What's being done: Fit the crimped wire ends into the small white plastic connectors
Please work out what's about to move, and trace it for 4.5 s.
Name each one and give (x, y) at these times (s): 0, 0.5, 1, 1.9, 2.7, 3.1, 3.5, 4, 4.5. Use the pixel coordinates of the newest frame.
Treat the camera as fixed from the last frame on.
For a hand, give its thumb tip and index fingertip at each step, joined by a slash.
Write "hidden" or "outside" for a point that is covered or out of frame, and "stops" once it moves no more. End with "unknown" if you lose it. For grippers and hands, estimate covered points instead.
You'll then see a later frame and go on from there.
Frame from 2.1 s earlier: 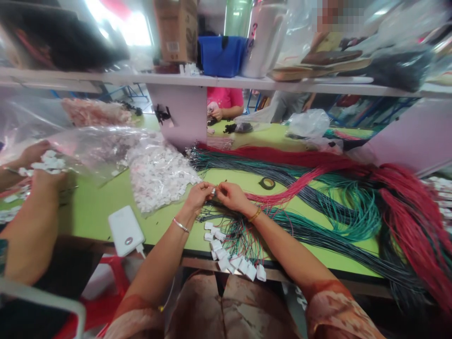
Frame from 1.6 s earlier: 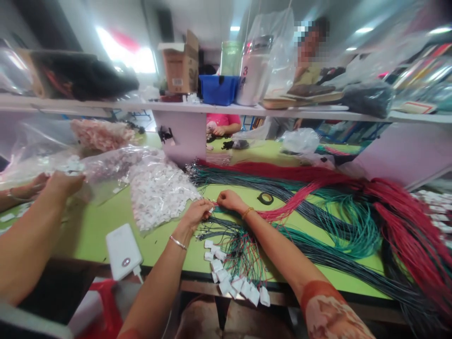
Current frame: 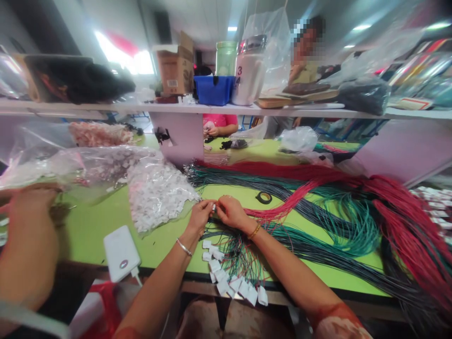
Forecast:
small white plastic connector: (213, 207) (213, 206) (220, 223) (238, 263) stops
small white plastic connector: hidden hidden hidden (200, 196) (210, 206) (210, 207) (202, 212) (203, 209) (206, 206)
left hand: (215, 203)/(216, 203) (224, 210)/(225, 209) (230, 224)/(232, 228) (203, 194)/(198, 192) (211, 202)/(211, 202) (212, 204)/(210, 203) (206, 207)/(204, 209) (207, 206)/(204, 206) (208, 202)/(206, 201)

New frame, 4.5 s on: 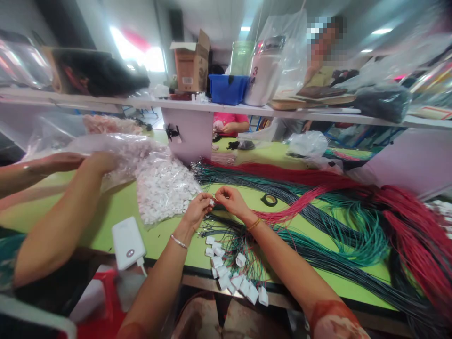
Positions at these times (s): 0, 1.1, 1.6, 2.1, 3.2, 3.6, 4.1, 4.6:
small white plastic connector: (212, 202) (215, 204) (211, 204) (212, 205) (217, 204) (219, 205) (217, 203) (236, 263)
left hand: (214, 199)/(212, 198) (217, 200)/(216, 200) (213, 202)/(214, 203) (214, 202)/(214, 203) (220, 202)/(218, 202) (222, 202)/(219, 204) (223, 205)/(222, 206) (230, 214)/(233, 218)
right hand: (217, 197)/(218, 199) (218, 201)/(221, 208) (223, 197)/(223, 201) (231, 194)/(230, 196) (220, 204)/(224, 210) (221, 205)/(226, 212) (223, 204)/(227, 211) (220, 216)/(219, 218)

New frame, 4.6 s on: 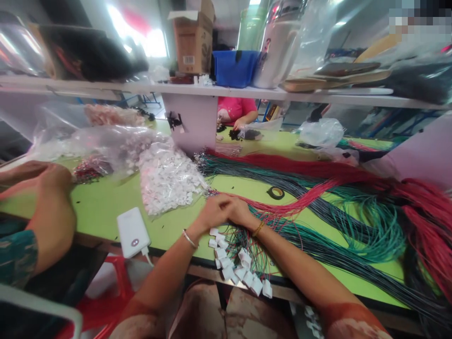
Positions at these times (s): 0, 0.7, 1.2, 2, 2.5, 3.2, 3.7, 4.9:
small white plastic connector: hidden (205, 183) (216, 193) (211, 198) (213, 193) (217, 193) (219, 196) (215, 199)
left hand: (234, 207)/(236, 211) (206, 183)/(206, 179) (216, 191)/(217, 189) (213, 196)/(215, 196) (215, 192)/(215, 191) (217, 191)/(215, 189) (221, 194)/(218, 193) (217, 196)/(216, 196)
right hand: (223, 208)/(222, 210) (220, 198)/(222, 202) (223, 198)/(226, 200) (222, 195)/(224, 199) (227, 189)/(229, 190) (225, 196)/(229, 205) (223, 198)/(228, 206) (234, 187)/(233, 188)

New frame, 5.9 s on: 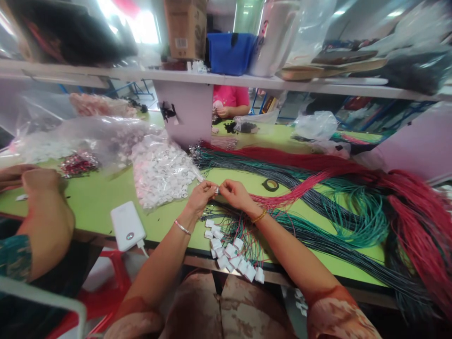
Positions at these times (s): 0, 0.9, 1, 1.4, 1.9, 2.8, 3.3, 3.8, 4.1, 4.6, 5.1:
small white plastic connector: (217, 190) (244, 254) (241, 250) stops
small white plastic connector: hidden hidden hidden hidden (199, 178) (214, 187) (217, 192) (208, 194) (213, 194) (213, 190) (216, 189)
left hand: (219, 187)/(215, 188) (245, 254)/(253, 248) (234, 211)/(235, 214) (191, 184)/(196, 182) (203, 179)/(202, 177) (214, 186)/(212, 183) (219, 192)/(216, 189) (209, 195)/(209, 194) (214, 194)/(215, 192) (216, 189)/(215, 187) (216, 187)/(215, 186)
right hand: (220, 188)/(225, 194) (218, 202)/(217, 203) (219, 201)/(217, 203) (220, 199)/(219, 199) (217, 191)/(219, 194) (223, 191)/(222, 197) (219, 194)/(224, 201) (224, 190)/(223, 191) (227, 186)/(227, 187) (216, 180)/(218, 177) (225, 188)/(225, 191)

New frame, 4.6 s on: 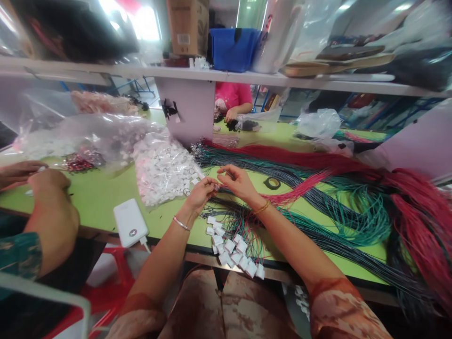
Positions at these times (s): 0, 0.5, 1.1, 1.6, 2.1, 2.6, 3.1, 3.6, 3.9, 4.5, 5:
small white plastic connector: (215, 187) (218, 186) (218, 187) (218, 187) (210, 192) (213, 188) (214, 187) (217, 188) (217, 188) (253, 232) (249, 253)
left hand: (218, 186)/(217, 184) (218, 185)/(216, 184) (218, 184)/(216, 184) (220, 185)/(216, 184) (212, 190)/(211, 190) (215, 184)/(212, 185) (215, 184)/(212, 183) (219, 184)/(215, 185) (220, 185)/(215, 186) (257, 240)/(256, 240) (198, 190)/(195, 191)
right hand: (218, 177)/(219, 175) (226, 186)/(227, 189) (227, 189)/(228, 193) (223, 189)/(224, 194) (224, 183)/(224, 184) (224, 174)/(224, 176) (220, 182)/(222, 186) (222, 186)/(227, 192) (221, 189)/(226, 194) (224, 199)/(225, 200) (222, 199)/(221, 201)

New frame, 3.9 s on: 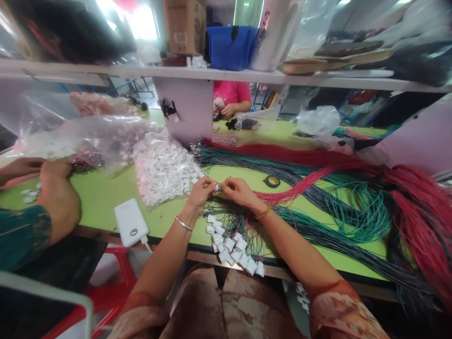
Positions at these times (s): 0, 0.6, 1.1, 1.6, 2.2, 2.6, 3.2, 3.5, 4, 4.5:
small white plastic connector: (217, 187) (251, 230) (247, 250) stops
small white plastic connector: hidden hidden hidden (198, 178) (213, 183) (215, 187) (208, 192) (210, 190) (212, 189) (213, 188)
left hand: (220, 184)/(215, 185) (257, 238)/(255, 238) (198, 190)/(195, 191) (201, 179)/(202, 176) (214, 183)/(213, 181) (217, 186)/(216, 184) (210, 192)/(210, 191) (212, 190)/(211, 189) (214, 186)/(212, 186) (214, 185)/(212, 186)
right hand: (221, 188)/(226, 192) (223, 198)/(224, 198) (222, 198)/(221, 200) (221, 188)/(222, 190) (222, 188)/(226, 193) (219, 188)/(224, 193) (223, 188)/(223, 190) (227, 185)/(226, 187) (217, 182)/(218, 185) (221, 189)/(223, 191)

